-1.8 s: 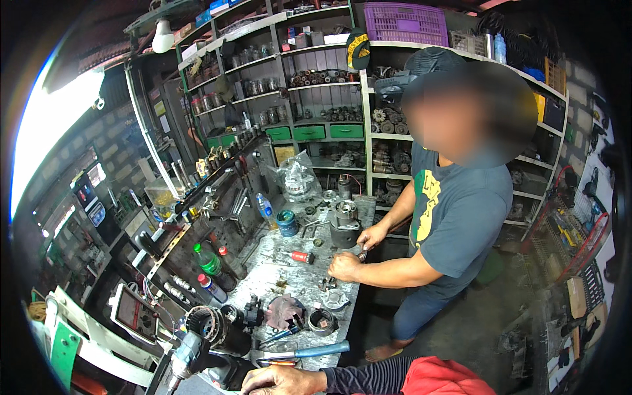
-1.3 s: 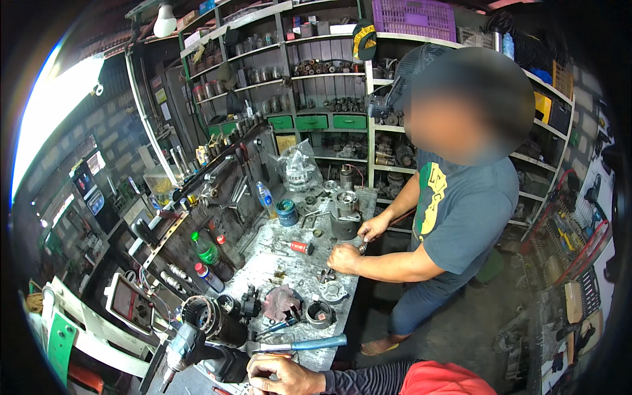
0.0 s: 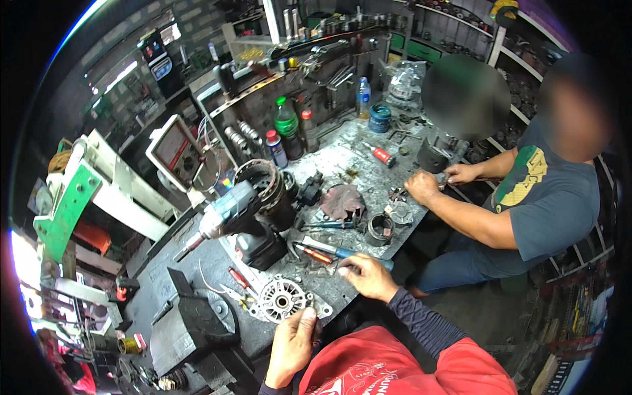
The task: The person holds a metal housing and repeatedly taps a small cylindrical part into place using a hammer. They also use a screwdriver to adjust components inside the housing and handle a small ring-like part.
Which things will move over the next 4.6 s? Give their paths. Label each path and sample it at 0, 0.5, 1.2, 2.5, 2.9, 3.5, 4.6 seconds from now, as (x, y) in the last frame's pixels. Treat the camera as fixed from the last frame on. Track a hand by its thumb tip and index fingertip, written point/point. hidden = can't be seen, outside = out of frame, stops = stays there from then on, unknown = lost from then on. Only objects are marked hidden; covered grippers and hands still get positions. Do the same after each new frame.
blue-handled hammer: (341, 253) (322, 245) (355, 270) (350, 283) (339, 248) (328, 236) (351, 251)
blue-handled screwdriver: hidden (371, 302) (354, 319) (355, 323) (357, 330) (341, 267) (344, 275)
left hand: (311, 312)/(317, 333) (372, 313)/(373, 303) (347, 308)/(347, 308) (343, 299)/(352, 306) (352, 305)/(356, 310) (353, 277)/(327, 268) (254, 307)/(265, 305)
right hand: (339, 272)/(338, 266) (334, 253)/(331, 240) (355, 281)/(356, 273) (351, 289)/(356, 280) (341, 256)/(344, 244) (340, 244)/(335, 236) (302, 251)/(299, 262)

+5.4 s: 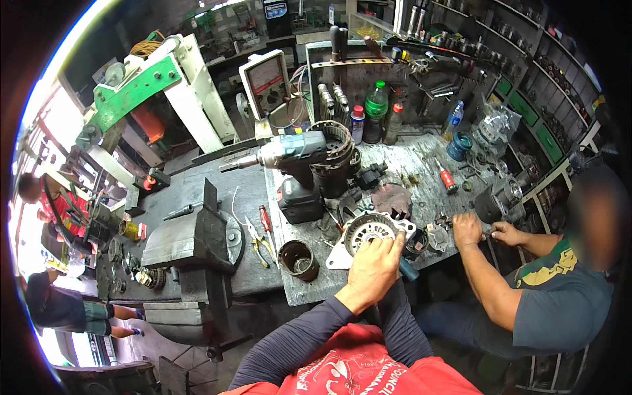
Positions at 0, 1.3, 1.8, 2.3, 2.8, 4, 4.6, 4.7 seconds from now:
silver alternator housing: (370, 237) (297, 255) stops
blue-handled hammer: (403, 265) (403, 265) (403, 265) hidden hidden (373, 235) (364, 223) (366, 222)
dark steel punch rod: (178, 212) (178, 212) (178, 212) (178, 212) (178, 212) (182, 210) (160, 203) (175, 214)
left hand: (397, 257)/(402, 232) (263, 259)/(270, 254) (216, 325)/(227, 310) (126, 300)/(126, 296) (119, 278)/(119, 279) (183, 217)/(188, 207) (157, 191)/(151, 179) (174, 215)/(165, 195)
right hand: (384, 227)/(370, 224) (326, 234)/(325, 233) (220, 351)/(207, 345) (213, 279)/(215, 271) (210, 290)/(223, 285) (370, 251)/(374, 241) (369, 239)/(375, 223) (370, 236)/(376, 222)

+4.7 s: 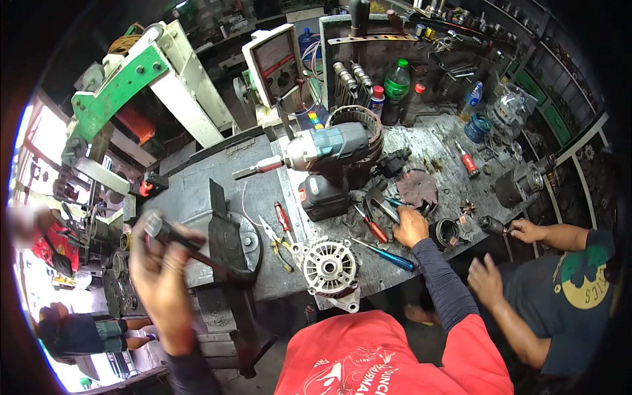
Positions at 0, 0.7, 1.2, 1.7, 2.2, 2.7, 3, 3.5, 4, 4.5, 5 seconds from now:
silver alternator housing: (330, 269) (331, 266) (333, 266) (332, 266) (276, 267) (267, 259) (264, 255) (264, 251) (263, 261) (261, 253) (259, 257)
blue-handled hammer: (391, 212) (418, 233) (388, 275) (416, 218) (389, 205) (404, 238) stops
dark steel punch rod: (186, 245) (285, 258) (336, 262) hidden hidden hidden hidden (345, 255) (354, 235) (341, 244) (341, 244)
rusty metal pipe sleeve: hidden hidden hidden hidden (328, 269) (328, 269) (328, 269) (328, 269) (328, 269) (328, 269) (343, 269)
left hand: (184, 243)/(168, 219) (345, 292)/(311, 243) (352, 292)/(309, 242) (351, 292)/(320, 251) (285, 290)/(268, 264) (245, 275)/(256, 252) (249, 268)/(258, 250) (259, 269)/(267, 257) (268, 276)/(260, 255) (265, 275)/(253, 264) (275, 310)/(258, 302)
right hand: (395, 226)/(399, 211) (398, 251)/(403, 229) (365, 296)/(363, 276) (400, 232)/(411, 220) (390, 211)/(394, 198) (335, 275)/(336, 270) (333, 271)/(337, 266) (360, 258)/(357, 246) (367, 243)/(371, 238) (351, 268)/(358, 250) (367, 272)/(356, 252)

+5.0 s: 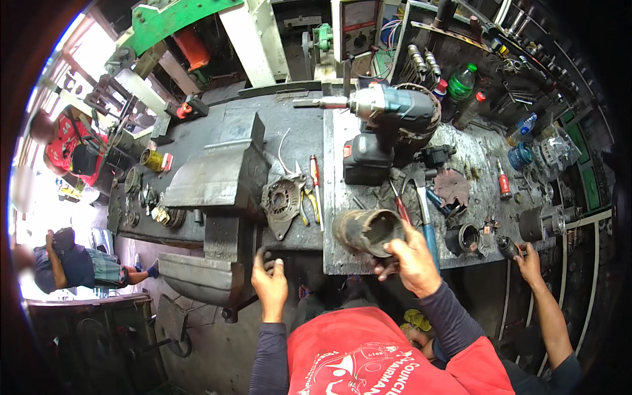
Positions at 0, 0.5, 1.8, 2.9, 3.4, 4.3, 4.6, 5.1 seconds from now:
rusty metal pipe sleeve: (368, 232) (336, 317) hidden hidden hidden hidden hidden hidden
small round ball bearing: (352, 232) (352, 232) (352, 232) (364, 225) (371, 229) (353, 239) (347, 240) (347, 239)
left hand: (279, 261)/(265, 248) (172, 248)/(161, 229) (176, 222)/(167, 192) (333, 255)/(331, 234) (345, 248)/(346, 224) (356, 239)/(347, 222) (348, 241)/(337, 219) (348, 241)/(337, 218)
right hand: (388, 246)/(382, 223) (348, 325)/(349, 310) (317, 286)/(319, 285) (369, 229)/(362, 227) (385, 233)/(371, 227) (364, 241)/(361, 238) (359, 242)/(356, 240) (359, 241)/(355, 237)

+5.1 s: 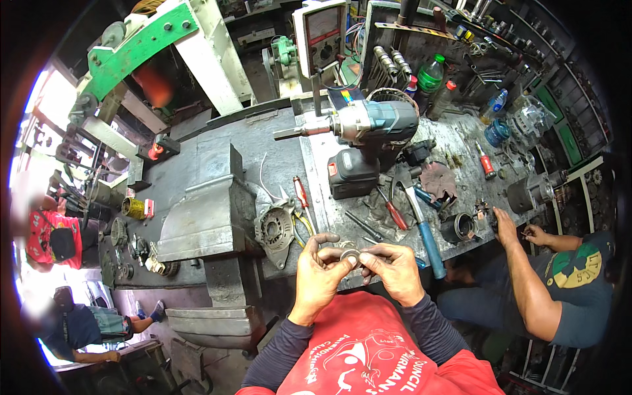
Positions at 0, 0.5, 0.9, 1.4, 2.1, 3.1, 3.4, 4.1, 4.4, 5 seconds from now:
small round ball bearing: (351, 258) (341, 250) (334, 252) (343, 261) (350, 266) (333, 265) (332, 266) stops
left hand: (352, 259)/(335, 238) (342, 250)/(326, 234) (336, 252)/(320, 238) (343, 262)/(328, 246) (351, 266)/(333, 249) (333, 265)/(319, 250) (332, 265)/(318, 248) (320, 264)/(309, 243) (324, 267)/(313, 246) (325, 266)/(312, 246)
right hand: (363, 257)/(357, 253) (363, 284)/(366, 263) (361, 290)/(361, 268) (364, 270)/(367, 263) (358, 269)/(358, 268) outside outside (584, 336)/(575, 343) (571, 316)/(563, 324) (554, 277)/(544, 287)

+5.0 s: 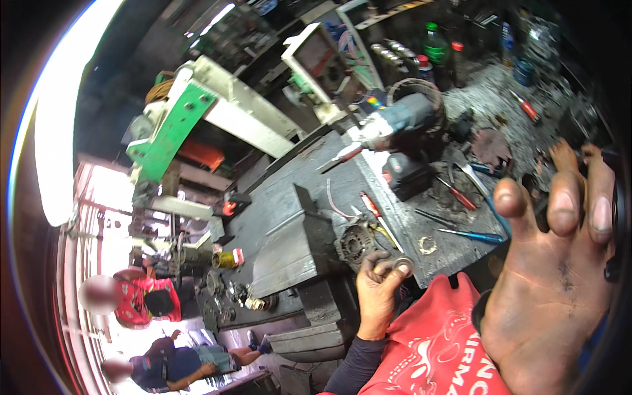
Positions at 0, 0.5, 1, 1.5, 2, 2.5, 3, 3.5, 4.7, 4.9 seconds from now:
small round ball bearing: (403, 267) (402, 272) (424, 268) (395, 264) (374, 256) (360, 269) (353, 290) (358, 287) (359, 292) (358, 292)
left hand: (403, 268)/(388, 253) (402, 272)/(388, 258) (423, 269)/(423, 254) (393, 263)/(386, 248) (371, 252)/(363, 241) (363, 274)/(341, 255) (346, 292)/(331, 271) (337, 299)/(340, 272) (337, 300)/(337, 277) (337, 301)/(337, 278)
right hand: (590, 235)/(578, 251) (593, 288)/(574, 304) (425, 301)/(438, 269) (439, 249)/(439, 247) (384, 230)/(386, 234) (358, 266)/(353, 260) (364, 306)/(337, 277) (365, 306)/(348, 271) (364, 319)/(352, 274) (364, 319)/(352, 274)

